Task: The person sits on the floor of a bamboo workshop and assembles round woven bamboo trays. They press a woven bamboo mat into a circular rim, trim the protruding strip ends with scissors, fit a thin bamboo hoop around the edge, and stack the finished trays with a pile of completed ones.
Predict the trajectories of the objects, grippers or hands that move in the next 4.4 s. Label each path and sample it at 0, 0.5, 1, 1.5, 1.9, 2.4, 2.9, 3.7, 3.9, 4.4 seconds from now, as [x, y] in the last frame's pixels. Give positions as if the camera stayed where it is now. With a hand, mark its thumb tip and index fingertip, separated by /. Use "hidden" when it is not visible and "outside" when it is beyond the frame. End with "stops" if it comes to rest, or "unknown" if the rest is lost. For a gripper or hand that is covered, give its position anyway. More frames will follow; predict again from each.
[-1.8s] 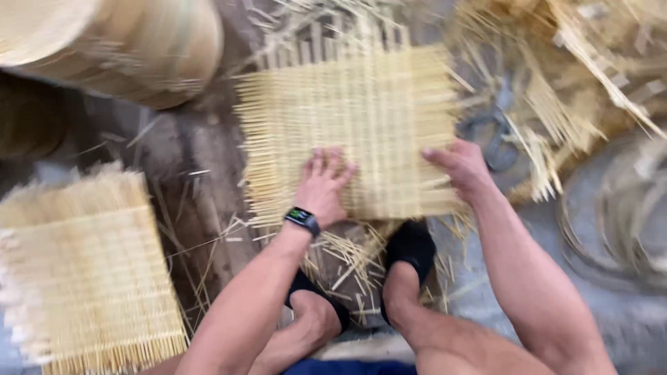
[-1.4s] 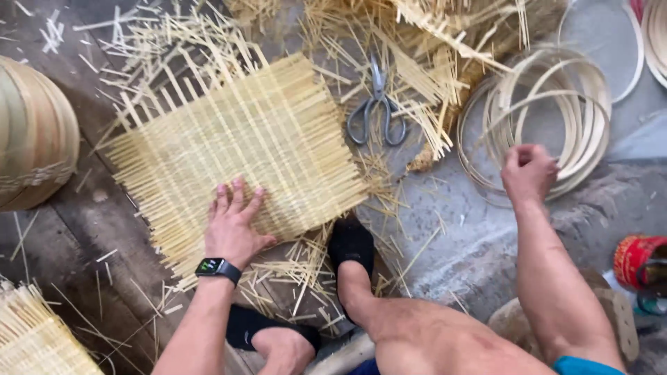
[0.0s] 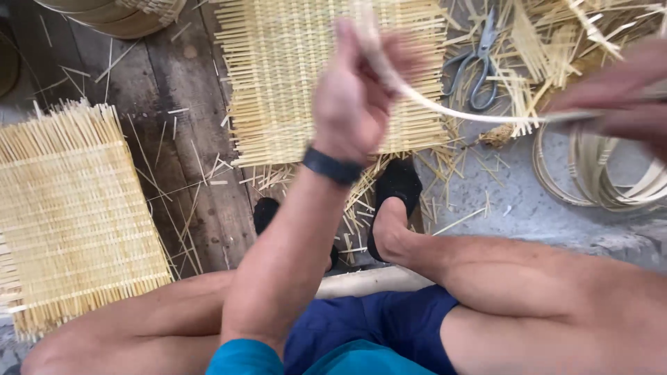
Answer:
woven bamboo mat: [313, 73] [313, 73] [313, 73] [313, 73] [313, 73] [313, 73] [313, 73] [313, 73] [321, 70] [317, 91]
thin bamboo hoop: [479, 52] [374, 55] [355, 46] [347, 81] [335, 68] [327, 82] [326, 91] [318, 83] [330, 90] [325, 111]
left hand: [337, 28]/[376, 33] [226, 53]/[245, 82] [225, 84]/[238, 121] [223, 85]/[239, 107] [212, 92]/[239, 88] [255, 110]/[249, 104] [256, 119]/[250, 112] [262, 59]/[253, 42] [316, 20]/[316, 6] [311, 29]/[310, 40]

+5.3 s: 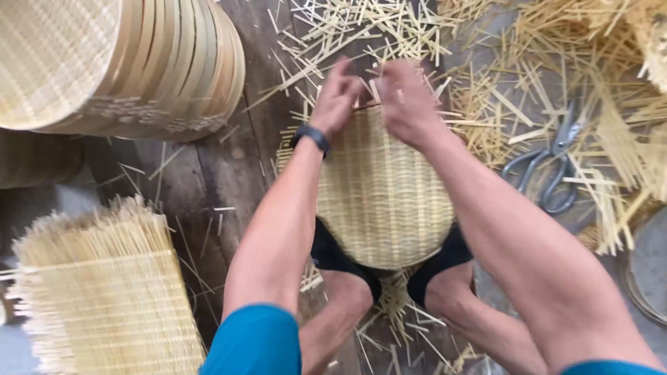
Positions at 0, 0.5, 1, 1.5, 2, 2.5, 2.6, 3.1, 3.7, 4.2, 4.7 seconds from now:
woven bamboo mat: [384, 182] [388, 182] [392, 169] [398, 164] [389, 173] [379, 74] [382, 75] [386, 131] [389, 177] stops
thin bamboo hoop: [384, 185] [390, 182] [392, 172] [398, 165] [388, 180] [377, 74] [378, 76] [386, 131] [384, 182] stops
left hand: [363, 90]/[355, 79] [322, 118]/[325, 135] [282, 144]/[283, 148] [307, 145]/[310, 143] [279, 175]/[290, 173] [300, 79]/[279, 80] [311, 80]/[277, 80] [330, 147]/[313, 153] [302, 192]/[289, 183] [304, 190]/[298, 185] [305, 187]/[300, 182]
right hand: [390, 87]/[394, 83] [336, 108]/[358, 102] [570, 206]/[579, 186] [473, 162]/[475, 162] [492, 181]/[496, 174] [478, 84]/[484, 74] [463, 79]/[482, 63] [463, 129]/[460, 126] [538, 210]/[546, 183] [470, 185]/[482, 168] [466, 174]/[471, 164]

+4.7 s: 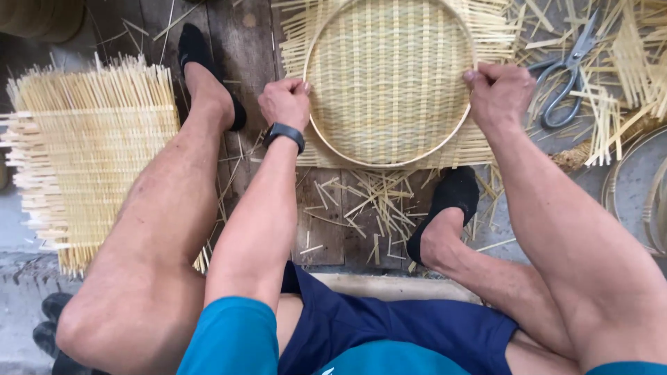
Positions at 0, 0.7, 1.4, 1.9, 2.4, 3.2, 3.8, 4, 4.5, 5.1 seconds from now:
woven bamboo mat: [390, 79] [390, 79] [390, 79] [383, 90] [388, 92] [378, 100] [387, 61] [383, 65] outside [393, 79]
thin bamboo hoop: [390, 77] [389, 81] [387, 77] [386, 89] [388, 93] [378, 101] [386, 64] [383, 68] [398, 11] hidden
left hand: [305, 82]/[301, 78] [310, 91]/[306, 92] [351, 17]/outside [365, 14]/[372, 12] [375, 6]/[367, 27] [328, 32]/[318, 60] [292, 67]/[291, 73] [300, 65]/[298, 71] [260, 34]/[279, 36] [401, 95]/[384, 82]
right hand: [467, 75]/[473, 64] [466, 75]/[473, 74] [394, 138]/[400, 99] [377, 85]/[374, 58] [396, 7]/[394, 14] [432, 26]/[432, 52] [579, 37]/[591, 36] [487, 79]/[487, 78] outside [433, 52]/[452, 20]

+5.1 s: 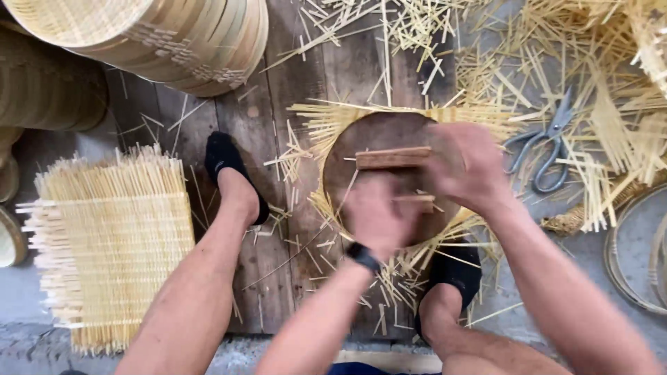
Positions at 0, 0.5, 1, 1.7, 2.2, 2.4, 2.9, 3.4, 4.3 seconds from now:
woven bamboo mat: [391, 175] [383, 176] [395, 175] [400, 195] [403, 177] [403, 177] [403, 178] [400, 180] [399, 183]
round wooden mold with two handles: [392, 177] [382, 176] [395, 174] [397, 192] [404, 173] [404, 175] [407, 176] [405, 177] [406, 183]
metal scissors: [548, 140] [548, 140] [548, 140] [548, 147] [497, 210] [492, 201] [508, 176] [502, 158] [493, 151]
left hand: [399, 191]/[382, 177] [374, 192]/[336, 162] [382, 199]/[349, 165] [391, 151]/[384, 110] [436, 199]/[404, 155] [438, 199]/[415, 148] [429, 207]/[416, 153] [413, 208]/[423, 155] [400, 215]/[425, 189]
right hand: [429, 156]/[446, 127] [393, 182]/[396, 135] [411, 184]/[416, 144] [516, 178]/[540, 181] [485, 228]/[508, 213] [485, 214]/[508, 210] [507, 185]/[524, 183] [502, 169]/[527, 159] [495, 159]/[516, 147]

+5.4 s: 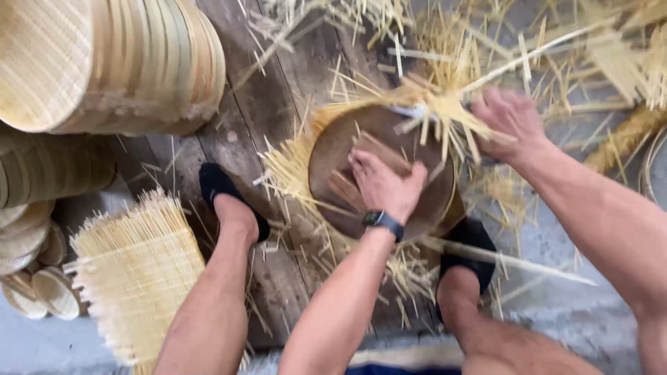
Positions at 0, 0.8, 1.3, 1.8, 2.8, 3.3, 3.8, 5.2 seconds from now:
thin bamboo hoop: hidden [386, 179] [381, 178] [380, 175] [370, 181] [372, 178] [376, 180] [389, 175]
round wooden mold with two handles: [381, 173] [384, 179] [381, 178] [380, 175] [370, 181] [372, 178] [376, 180] [388, 175]
metal scissors: [448, 115] [453, 115] [460, 120] [472, 118] [469, 111] [474, 113] [474, 117] [553, 142]
left hand: [418, 167]/[355, 152] [418, 204]/[379, 148] [404, 215]/[396, 153] [387, 214]/[408, 168] [398, 209]/[380, 186] [408, 169]/[344, 161] [415, 195]/[362, 152] [464, 153]/[464, 124]
right hand: [474, 126]/[488, 109] [488, 121]/[495, 108] [489, 120]/[503, 111] [500, 120]/[512, 114] [494, 123]/[508, 103] [489, 129]/[509, 122] [497, 125]/[515, 126] [551, 182]/[574, 161]

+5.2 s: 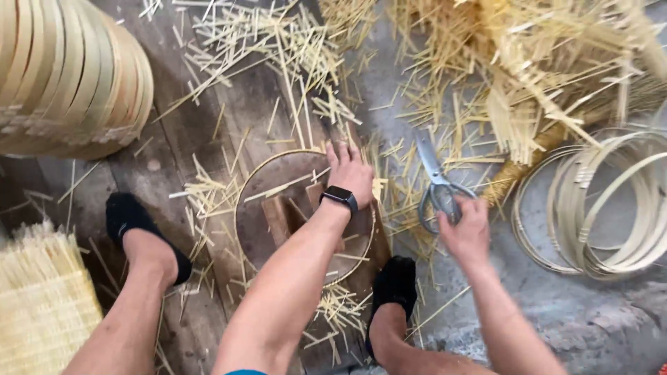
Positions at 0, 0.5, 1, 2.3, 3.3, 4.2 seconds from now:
woven bamboo mat: [304, 219] [304, 219] [317, 197] [316, 207] [323, 178] [295, 194]
thin bamboo hoop: [304, 219] [304, 219] [317, 197] [316, 207] [323, 178] [305, 206]
round wooden mold with two handles: [302, 219] [302, 219] [318, 197] [316, 207] [323, 178] [319, 217]
metal scissors: [438, 185] [452, 168] [459, 154] stops
left hand: [372, 192]/[371, 166] [416, 80]/[405, 54] [329, 120]/[320, 116] [259, 175]/[252, 175] [315, 232]/[309, 232] [273, 226]/[253, 190]
right hand: [438, 217]/[452, 200] [450, 180]/[448, 178] [369, 164]/[373, 160] [379, 190]/[386, 189] [390, 184]/[394, 186] [342, 161]/[338, 145]

